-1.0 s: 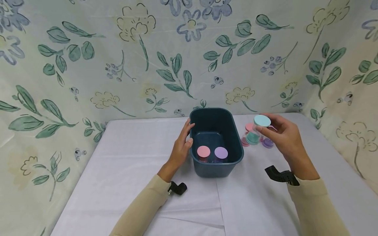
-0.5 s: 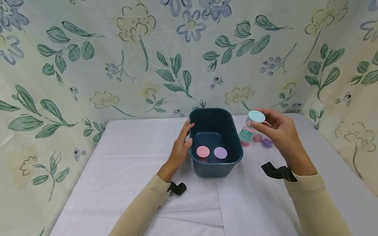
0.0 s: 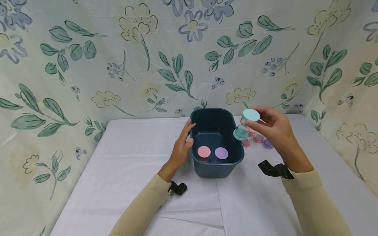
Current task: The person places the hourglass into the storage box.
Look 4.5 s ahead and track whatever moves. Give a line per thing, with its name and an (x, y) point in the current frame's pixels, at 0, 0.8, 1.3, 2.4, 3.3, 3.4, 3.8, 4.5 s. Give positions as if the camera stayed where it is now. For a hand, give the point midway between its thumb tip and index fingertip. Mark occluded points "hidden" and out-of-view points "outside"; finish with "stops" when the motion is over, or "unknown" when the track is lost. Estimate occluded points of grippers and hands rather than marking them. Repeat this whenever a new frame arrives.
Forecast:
teal hourglass: (246, 125) (233, 126) (228, 128) (225, 132) (221, 137) (221, 138) (220, 140) (220, 142)
right hand: (252, 117) (238, 118) (232, 121) (227, 127) (224, 134) (223, 135) (222, 137) (223, 140)

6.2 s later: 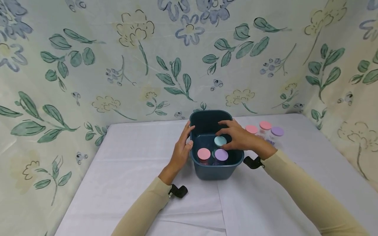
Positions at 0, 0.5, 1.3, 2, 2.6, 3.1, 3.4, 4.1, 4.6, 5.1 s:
right hand: (222, 142) (223, 139) (243, 126) (265, 121) (280, 121) (283, 123) (285, 125) (281, 129) stops

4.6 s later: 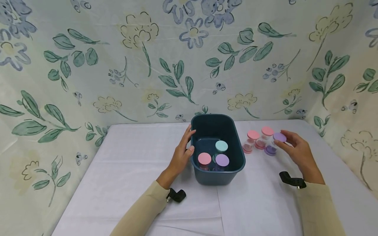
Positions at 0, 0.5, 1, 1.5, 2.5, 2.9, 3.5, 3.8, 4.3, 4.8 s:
purple hourglass: (275, 144) (275, 144) (276, 144) (276, 145) (277, 133) (276, 131) (272, 132) (267, 130) (257, 125) (249, 122)
right hand: (283, 136) (283, 136) (282, 137) (283, 138) (286, 128) (285, 125) (279, 121) (274, 118) (263, 113) (255, 111)

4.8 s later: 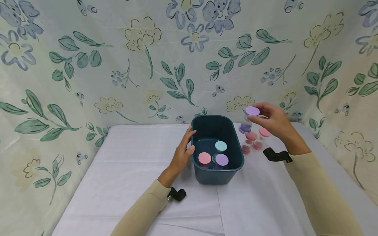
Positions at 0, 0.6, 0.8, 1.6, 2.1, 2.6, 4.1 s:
purple hourglass: (249, 120) (238, 117) (235, 117) (226, 120) (223, 125) (222, 129) (220, 135)
right hand: (253, 112) (243, 110) (240, 109) (229, 113) (226, 118) (224, 122) (222, 133)

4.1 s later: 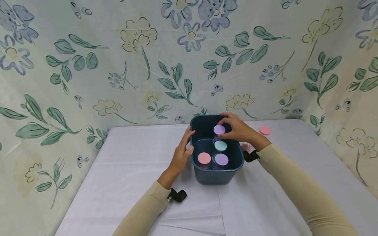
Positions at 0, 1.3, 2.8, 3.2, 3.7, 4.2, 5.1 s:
right hand: (221, 132) (222, 135) (226, 124) (233, 123) (243, 123) (251, 122) (264, 124)

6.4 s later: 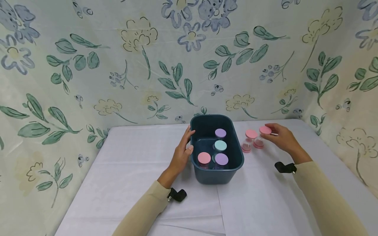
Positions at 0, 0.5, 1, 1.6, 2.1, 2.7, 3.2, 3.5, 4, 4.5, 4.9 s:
pink hourglass: (262, 137) (261, 141) (257, 137) (256, 129) (255, 124) (253, 122) (249, 117) (246, 116) (237, 113) (225, 114) (217, 116)
right hand: (267, 129) (268, 132) (265, 128) (264, 121) (264, 116) (264, 111) (260, 107) (258, 105) (250, 102) (240, 103) (231, 107)

